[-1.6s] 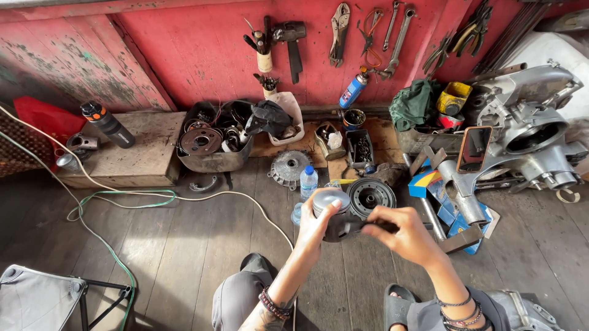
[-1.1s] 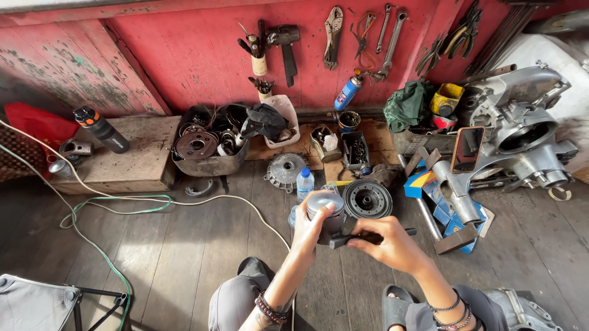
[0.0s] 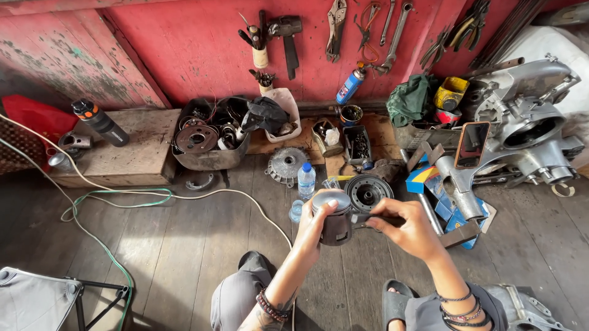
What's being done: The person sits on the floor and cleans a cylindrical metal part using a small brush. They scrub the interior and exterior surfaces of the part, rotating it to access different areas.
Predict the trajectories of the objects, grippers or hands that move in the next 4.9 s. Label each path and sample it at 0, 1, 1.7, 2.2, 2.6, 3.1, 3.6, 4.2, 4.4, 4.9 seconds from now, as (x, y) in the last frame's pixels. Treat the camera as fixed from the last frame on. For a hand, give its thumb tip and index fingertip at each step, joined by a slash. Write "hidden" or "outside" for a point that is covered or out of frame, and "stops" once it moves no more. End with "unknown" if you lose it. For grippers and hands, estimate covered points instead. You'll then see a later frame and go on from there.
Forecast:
small black brush: (385, 220) (383, 224) (381, 226) (372, 235) (374, 235) (371, 236) (384, 223) (384, 221) (371, 233) (381, 223)
right hand: (365, 221)/(371, 220) (362, 226)/(367, 225) (359, 228)/(365, 227) (353, 243)/(359, 242) (356, 241)/(362, 239) (351, 239)/(356, 238) (364, 225)/(369, 223) (360, 227)/(365, 224) (350, 236)/(358, 236) (361, 225)/(368, 225)

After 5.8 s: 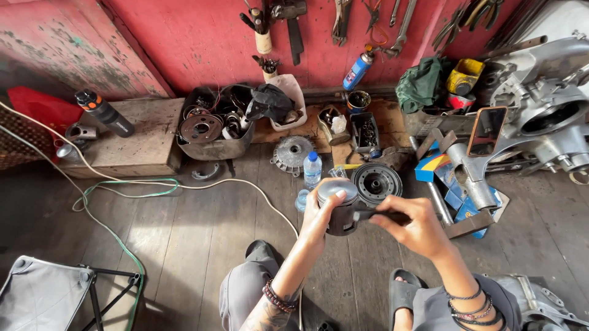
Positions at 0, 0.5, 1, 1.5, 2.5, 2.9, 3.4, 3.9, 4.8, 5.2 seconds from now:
cylindrical metal piston: (339, 206) (337, 205) (338, 209) (335, 201) (319, 200) (318, 200) stops
small black brush: (387, 216) (380, 227) (391, 214) (378, 220) (373, 226) (367, 229) (372, 213) (362, 227) (374, 215) (365, 224)
left hand: (346, 192)/(347, 180) (344, 191)/(346, 180) (347, 190)/(348, 182) (331, 188)/(337, 180) (307, 189)/(321, 180) (310, 190)/(316, 179) (304, 187)/(310, 178) (305, 187)/(313, 178) (308, 190)/(314, 175) (305, 191)/(317, 180)
right hand: (370, 216)/(377, 217) (359, 230)/(366, 228) (370, 214)/(376, 215) (355, 223)/(362, 224) (349, 222)/(356, 224) (346, 229)/(355, 230) (354, 209)/(356, 211) (341, 225)/(349, 229) (350, 218)/(357, 217) (345, 227)/(352, 224)

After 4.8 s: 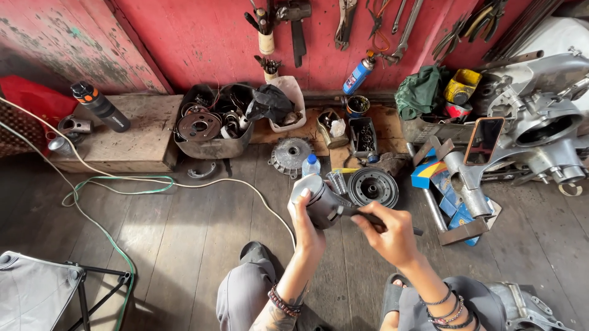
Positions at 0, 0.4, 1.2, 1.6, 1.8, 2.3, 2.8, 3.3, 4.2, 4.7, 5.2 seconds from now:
cylindrical metal piston: (318, 201) (316, 203) (317, 203) (318, 202) (317, 203) (313, 202) (313, 202) (311, 202) (315, 203) (312, 202) (332, 208)
small black brush: (375, 220) (366, 228) (376, 219) (373, 220) (371, 222) (369, 231) (373, 228) (387, 215) (376, 228) (353, 236) (381, 251)
left hand: (310, 192)/(316, 178) (307, 193)/(319, 183) (309, 193)/(316, 178) (309, 192)/(315, 178) (309, 191)/(314, 177) (314, 196)/(310, 178) (315, 200)/(308, 177) (304, 197)/(307, 176) (332, 211)/(317, 182) (287, 194)/(305, 176) (303, 195)/(320, 170)
right hand: (352, 222)/(358, 221) (345, 230)/(352, 228) (356, 219)/(363, 220) (351, 223)/(357, 223) (351, 224)/(357, 219) (347, 228)/(355, 230) (352, 231)/(357, 228) (371, 214)/(371, 209) (360, 227)/(365, 228) (348, 223)/(355, 241) (357, 227)/(362, 236)

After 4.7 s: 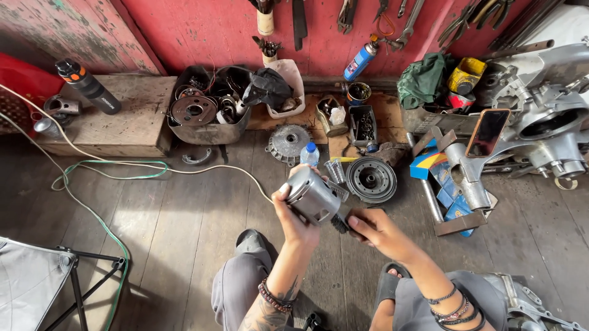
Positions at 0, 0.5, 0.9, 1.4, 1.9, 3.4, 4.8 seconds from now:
cylindrical metal piston: (312, 195) (332, 202) (334, 202) (336, 195) (342, 183) (341, 191) (340, 189)
small black brush: (353, 231) (382, 247) (369, 229) (408, 209) (389, 214) (400, 213) (395, 216)
left hand: (286, 187)/(306, 167) (303, 187)/(321, 162) (307, 184)/(323, 159) (316, 177)/(327, 166) (321, 175)/(342, 181) (334, 188)/(333, 180) (332, 183)/(333, 172)
right hand: (348, 217)/(355, 236) (357, 222)/(362, 231) (342, 222)/(353, 234) (383, 199)/(395, 202) (374, 208)/(376, 203) (381, 207)/(383, 206) (376, 210)/(382, 209)

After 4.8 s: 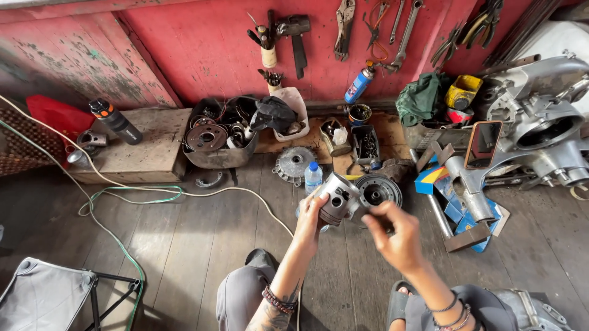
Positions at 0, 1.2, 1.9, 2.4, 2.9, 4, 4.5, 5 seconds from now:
small black brush: (384, 222) (370, 229) (371, 225) (383, 218) (378, 224) (370, 227) (373, 220) (372, 225)
right hand: (365, 217)/(371, 216) (350, 231)/(354, 226) (353, 228)/(360, 227) (365, 218)/(372, 222) (358, 223)/(365, 225) (353, 229)/(359, 228) (360, 226)/(359, 221) (350, 230)/(355, 223)

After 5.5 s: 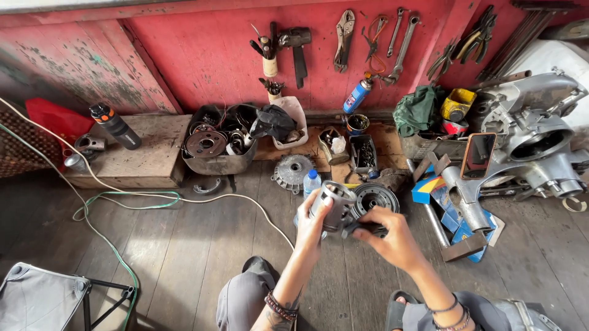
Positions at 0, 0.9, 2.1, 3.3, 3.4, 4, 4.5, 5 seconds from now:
small black brush: (373, 228) (374, 230) (387, 219) (383, 225) (376, 234) (384, 227) (371, 237) (385, 224)
left hand: (334, 199)/(332, 190) (333, 205)/(327, 190) (332, 206)/(334, 180) (331, 209)/(330, 197) (333, 210)/(330, 199) (326, 204)/(326, 201) (337, 212)/(330, 195) (333, 210)/(323, 197)
right hand: (350, 233)/(356, 227) (354, 236)/(360, 228) (371, 226)/(376, 216) (366, 234)/(373, 225) (359, 244)/(366, 236) (365, 233)/(373, 226) (355, 246)/(366, 238) (369, 233)/(379, 224)

